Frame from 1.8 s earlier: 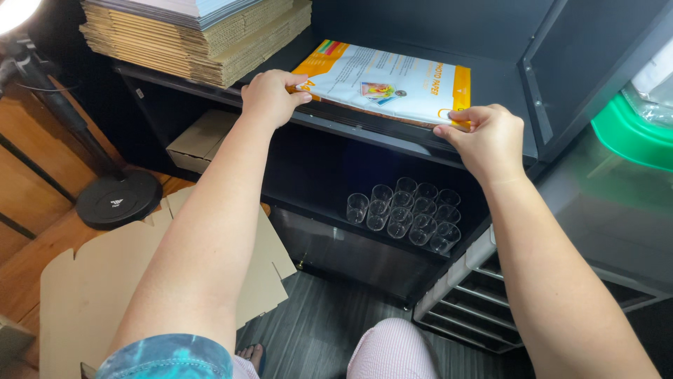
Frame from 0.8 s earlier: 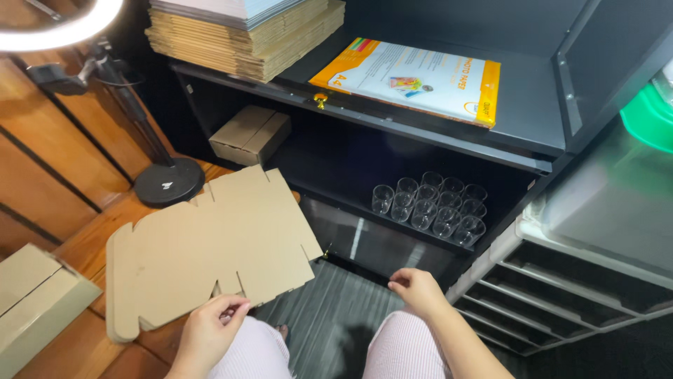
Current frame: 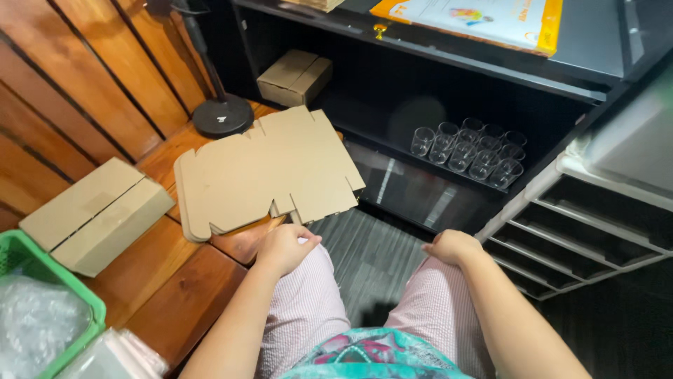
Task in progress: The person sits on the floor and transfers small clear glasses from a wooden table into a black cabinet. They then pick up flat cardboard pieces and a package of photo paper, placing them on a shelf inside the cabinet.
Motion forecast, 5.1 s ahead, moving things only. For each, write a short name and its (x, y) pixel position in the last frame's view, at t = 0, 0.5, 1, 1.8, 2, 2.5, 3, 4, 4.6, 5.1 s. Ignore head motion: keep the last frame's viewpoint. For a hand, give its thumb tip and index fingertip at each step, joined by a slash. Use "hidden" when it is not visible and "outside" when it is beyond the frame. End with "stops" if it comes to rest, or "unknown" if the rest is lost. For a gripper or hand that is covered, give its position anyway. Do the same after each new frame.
flat die-cut cardboard box blank: (268, 172) (268, 172) (268, 172) (268, 172) (268, 172) (268, 172) (267, 161) (267, 159) (267, 159) (313, 146)
left hand: (317, 238)/(316, 241) (312, 245)/(311, 247) (306, 237)/(305, 245) (322, 217)/(309, 188) (322, 225)/(309, 190) (324, 223)/(309, 193) (322, 217)/(309, 194) (253, 212)/(264, 213) (220, 200)/(212, 195) (303, 189)/(290, 180)
right hand: (422, 245)/(431, 250) (420, 251)/(421, 249) (424, 251)/(424, 248) (382, 216)/(381, 210) (366, 207)/(365, 199) (361, 206)/(360, 200) (362, 200)/(360, 198) (344, 191)/(343, 187) (345, 204)/(348, 195) (349, 206)/(352, 195)

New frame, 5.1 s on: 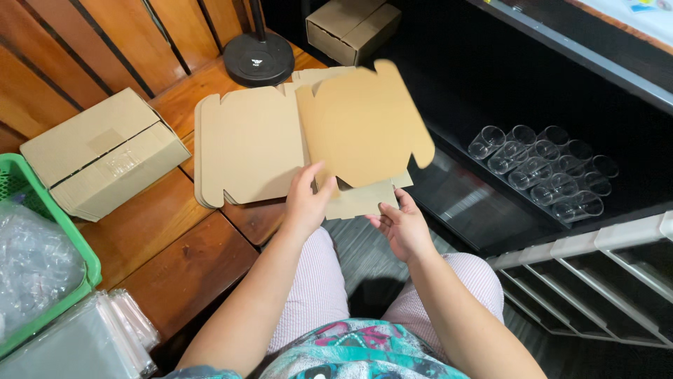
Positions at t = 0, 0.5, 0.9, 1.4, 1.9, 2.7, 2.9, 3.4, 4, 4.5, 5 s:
flat die-cut cardboard box blank: (360, 132) (348, 141) (337, 122) (338, 111) (498, 16) outside outside outside outside outside outside
left hand: (336, 178)/(322, 162) (322, 158)/(311, 152) (324, 137)/(308, 129) (303, 130)/(289, 123) (347, 68)/(363, 69) outside outside outside outside outside (294, 155)/(286, 143)
right hand: (383, 206)/(388, 192) (389, 209)/(393, 190) (393, 196)/(393, 188) (403, 194)/(412, 189) (613, 160)/(652, 136) outside outside outside outside outside (604, 129)/(603, 130)

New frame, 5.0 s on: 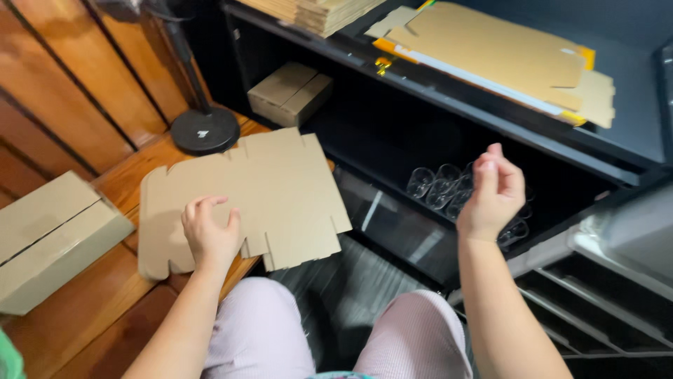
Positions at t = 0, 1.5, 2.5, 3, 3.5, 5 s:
flat die-cut cardboard box blank: (252, 200) (252, 200) (112, 224) (112, 226) (78, 227) (223, 196)
left hand: (234, 211)/(224, 201) (244, 251)/(235, 231) (237, 250)/(222, 251) (230, 251)/(211, 254) (182, 246)/(152, 233) (278, 228)/(269, 222)
right hand: (488, 160)/(487, 161) (276, 278)/(273, 226) (273, 279)/(274, 227) (272, 278)/(274, 227) (273, 276)/(275, 226) (284, 273)/(284, 239)

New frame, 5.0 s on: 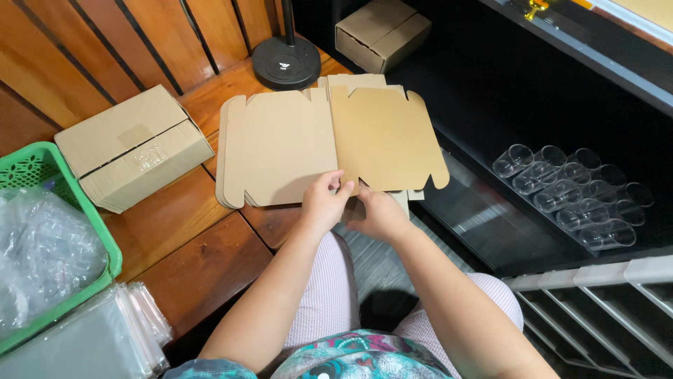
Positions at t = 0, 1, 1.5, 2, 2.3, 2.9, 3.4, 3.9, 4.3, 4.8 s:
flat die-cut cardboard box blank: (384, 139) (390, 141) (381, 145) (376, 169) (367, 153) (369, 155) (359, 155) (358, 159) (377, 153) (561, 84)
left hand: (353, 183)/(341, 174) (358, 181)/(356, 182) (345, 174)/(340, 163) (315, 177)/(320, 157) (260, 144)/(304, 150) (327, 178)/(308, 165) (306, 173)/(289, 158) (303, 184)/(296, 165) (296, 179)/(289, 158) (407, 119)/(398, 71)
right hand: (349, 228)/(352, 194) (349, 218)/(340, 210) (422, 165)/(432, 149) (435, 161)/(418, 168) (409, 172)/(414, 171) (384, 173)/(392, 174) (409, 185)/(427, 174) (406, 200)/(417, 176) (432, 207)/(449, 171) (641, 198)/outside

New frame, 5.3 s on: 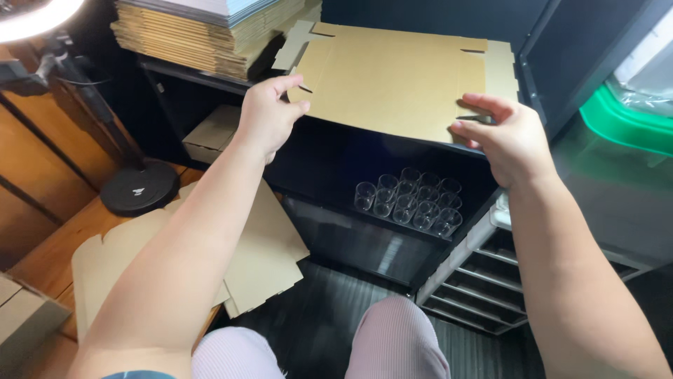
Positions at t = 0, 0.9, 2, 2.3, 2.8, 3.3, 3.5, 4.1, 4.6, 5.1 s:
flat die-cut cardboard box blank: (394, 82) (397, 63) (391, 73) stops
left hand: (305, 105)/(300, 75) (323, 70)/(326, 49) (325, 76)/(327, 73) (323, 74)/(327, 78) (317, 77)/(307, 89) (330, 83)/(329, 75) (330, 82)/(328, 74) (328, 80)/(329, 83) (327, 78)/(328, 68) (255, 225)/(251, 212)
right hand: (453, 127)/(463, 100) (445, 94)/(455, 74) (437, 103)/(449, 103) (437, 102)/(450, 106) (439, 102)/(443, 106) (429, 111)/(448, 109) (429, 111)/(448, 110) (430, 112)/(449, 111) (445, 92)/(462, 87) (389, 131)/(394, 131)

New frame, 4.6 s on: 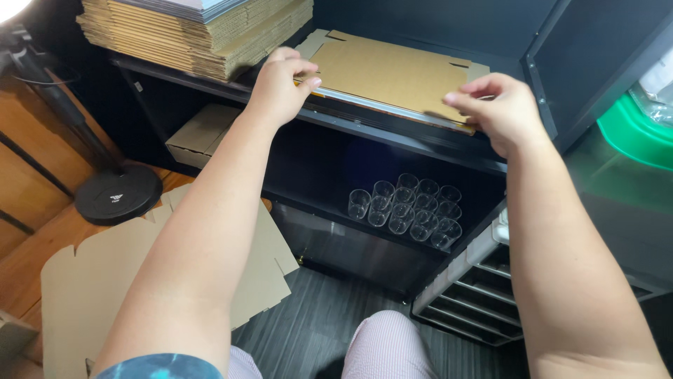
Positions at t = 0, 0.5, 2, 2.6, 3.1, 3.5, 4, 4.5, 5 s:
flat die-cut cardboard box blank: (124, 274) (124, 274) (124, 274) (124, 274) (126, 291) (110, 296) (122, 281) (210, 234) (217, 238)
left hand: (315, 80)/(317, 69) (235, 240)/(231, 226) (162, 352)/(125, 326) (162, 348)/(127, 324) (153, 347)/(127, 336) (115, 348)/outside (158, 315)/(67, 312) (212, 291)/(199, 277) (218, 276)/(202, 272)
right hand: (445, 98)/(464, 93) (381, 141)/(387, 142) (231, 348)/(211, 285) (227, 347)/(210, 286) (221, 343)/(211, 286) (220, 344)/(210, 287) (219, 342)/(212, 287) (218, 341)/(226, 294) (208, 301)/(219, 282)

